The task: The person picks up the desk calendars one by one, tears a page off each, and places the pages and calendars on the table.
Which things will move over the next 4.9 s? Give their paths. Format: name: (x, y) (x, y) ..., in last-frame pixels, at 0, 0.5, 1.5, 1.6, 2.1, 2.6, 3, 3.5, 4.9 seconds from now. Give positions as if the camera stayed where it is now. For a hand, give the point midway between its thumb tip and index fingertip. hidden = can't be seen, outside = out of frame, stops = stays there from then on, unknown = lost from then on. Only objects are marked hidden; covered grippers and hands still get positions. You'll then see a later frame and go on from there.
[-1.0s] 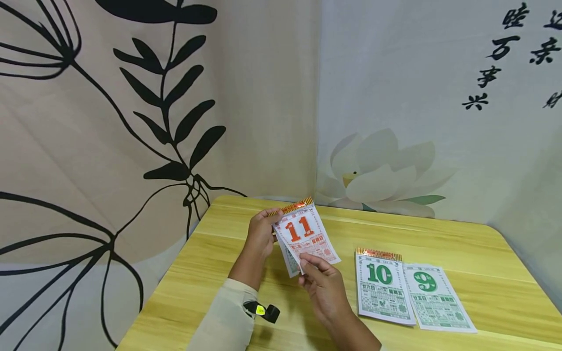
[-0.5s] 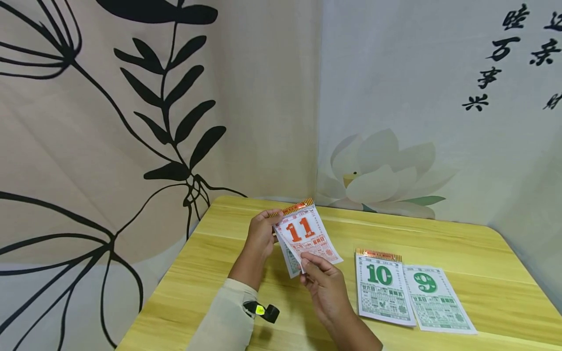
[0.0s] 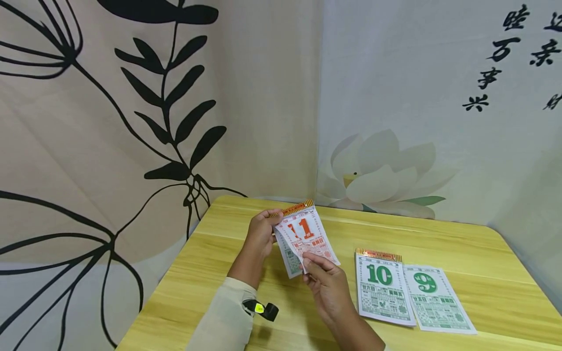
tear-off desk calendar with gold binding: (296, 241) (296, 242) (294, 244) (293, 243) (293, 240) (287, 244) (279, 251) (277, 265) (278, 269)
calendar page with red 11: (307, 241) (305, 241) (306, 237) (307, 236) (325, 235) (321, 242) (320, 256) (319, 251) (326, 268)
left hand: (279, 211) (277, 212) (273, 213) (273, 213) (271, 211) (269, 212) (266, 216) (268, 225) (271, 230)
right hand: (298, 256) (300, 257) (309, 252) (311, 252) (324, 247) (329, 242) (330, 243) (323, 243) (303, 277)

